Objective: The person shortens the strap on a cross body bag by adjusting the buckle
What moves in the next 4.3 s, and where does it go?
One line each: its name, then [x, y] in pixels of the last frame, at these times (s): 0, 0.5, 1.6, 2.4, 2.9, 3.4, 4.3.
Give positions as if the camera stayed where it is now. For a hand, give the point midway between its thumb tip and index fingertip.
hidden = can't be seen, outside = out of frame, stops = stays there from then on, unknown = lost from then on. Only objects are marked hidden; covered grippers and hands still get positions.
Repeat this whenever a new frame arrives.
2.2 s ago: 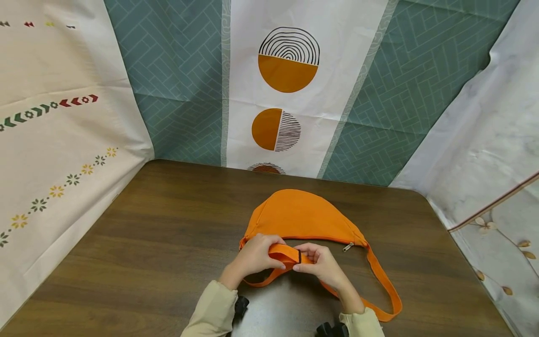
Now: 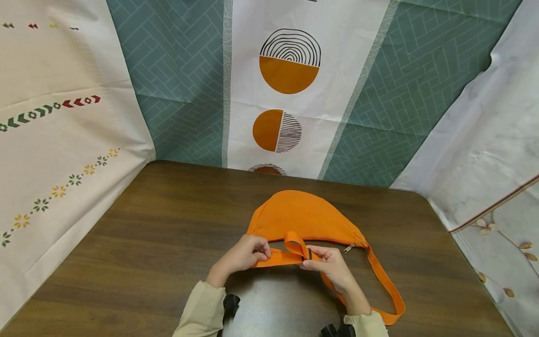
left hand: [264, 260] [246, 254] [251, 262] [272, 266] [279, 264] [269, 259] [252, 253]

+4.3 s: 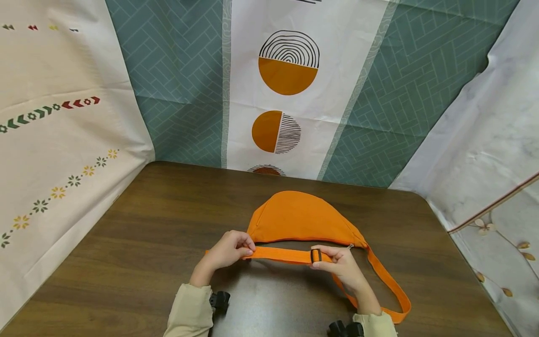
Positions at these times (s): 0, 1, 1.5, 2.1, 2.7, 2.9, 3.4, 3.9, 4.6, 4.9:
left hand: [251, 254] [265, 254] [279, 256] [289, 261] [287, 260] [290, 259] [297, 259] [295, 260] [295, 264] [292, 260]
right hand: [310, 257] [302, 260] [302, 259] [298, 262] [303, 258] [306, 260] [305, 260] [304, 258] [301, 258] [305, 261]

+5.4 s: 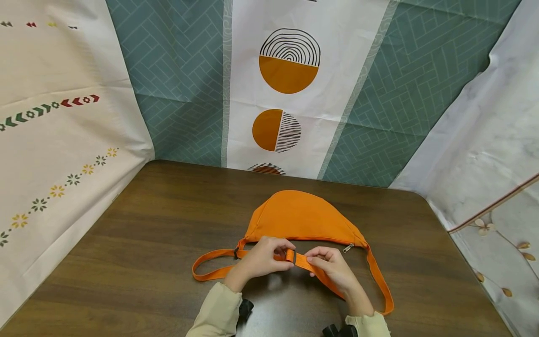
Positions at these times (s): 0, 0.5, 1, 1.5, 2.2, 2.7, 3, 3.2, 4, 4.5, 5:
left hand: [292, 259] [297, 267] [293, 263] [294, 266] [296, 269] [295, 265] [296, 269] [297, 270] [293, 266] [295, 269] [291, 264]
right hand: [304, 260] [299, 261] [307, 262] [304, 264] [300, 264] [306, 266] [302, 265] [298, 266] [305, 268] [297, 267] [289, 266]

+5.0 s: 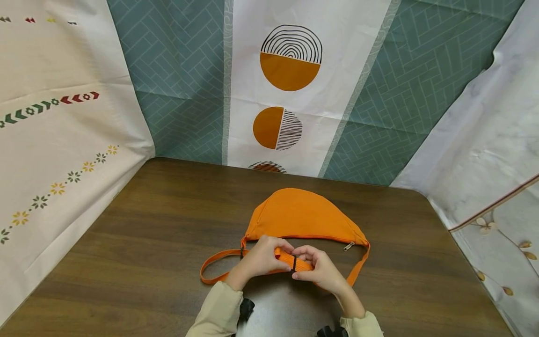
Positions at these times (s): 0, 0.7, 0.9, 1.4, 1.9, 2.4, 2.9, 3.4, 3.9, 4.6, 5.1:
left hand: [291, 262] [288, 254] [285, 248] [287, 256] [283, 255] [273, 255] [257, 250] [271, 253] [291, 257] [291, 257] [271, 254]
right hand: [290, 265] [291, 262] [293, 258] [297, 253] [298, 254] [302, 262] [311, 257] [308, 256] [303, 255] [301, 257] [306, 262]

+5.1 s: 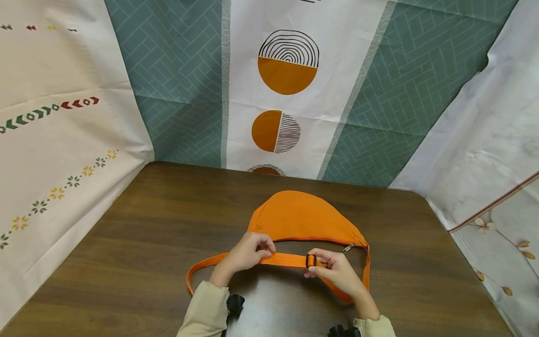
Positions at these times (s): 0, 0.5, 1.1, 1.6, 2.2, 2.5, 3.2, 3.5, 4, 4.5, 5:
left hand: [270, 256] [268, 253] [289, 259] [298, 261] [296, 259] [298, 261] [296, 257] [294, 256] [296, 261] [298, 263] [293, 261]
right hand: [305, 264] [304, 259] [300, 254] [299, 251] [303, 258] [301, 258] [298, 259] [304, 257] [302, 258] [299, 259] [308, 265]

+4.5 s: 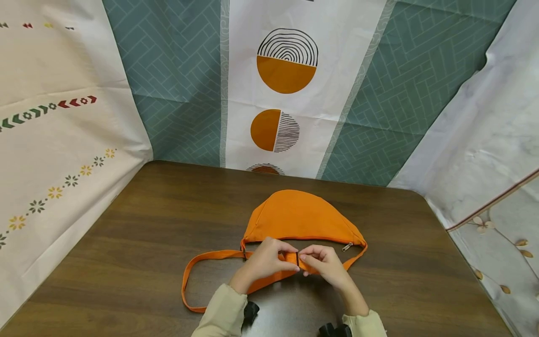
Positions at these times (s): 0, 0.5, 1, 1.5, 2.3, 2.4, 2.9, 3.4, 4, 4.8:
right hand: [298, 259] [307, 265] [303, 263] [297, 264] [307, 264] [307, 264] [300, 265] [297, 264] [296, 262] [301, 268]

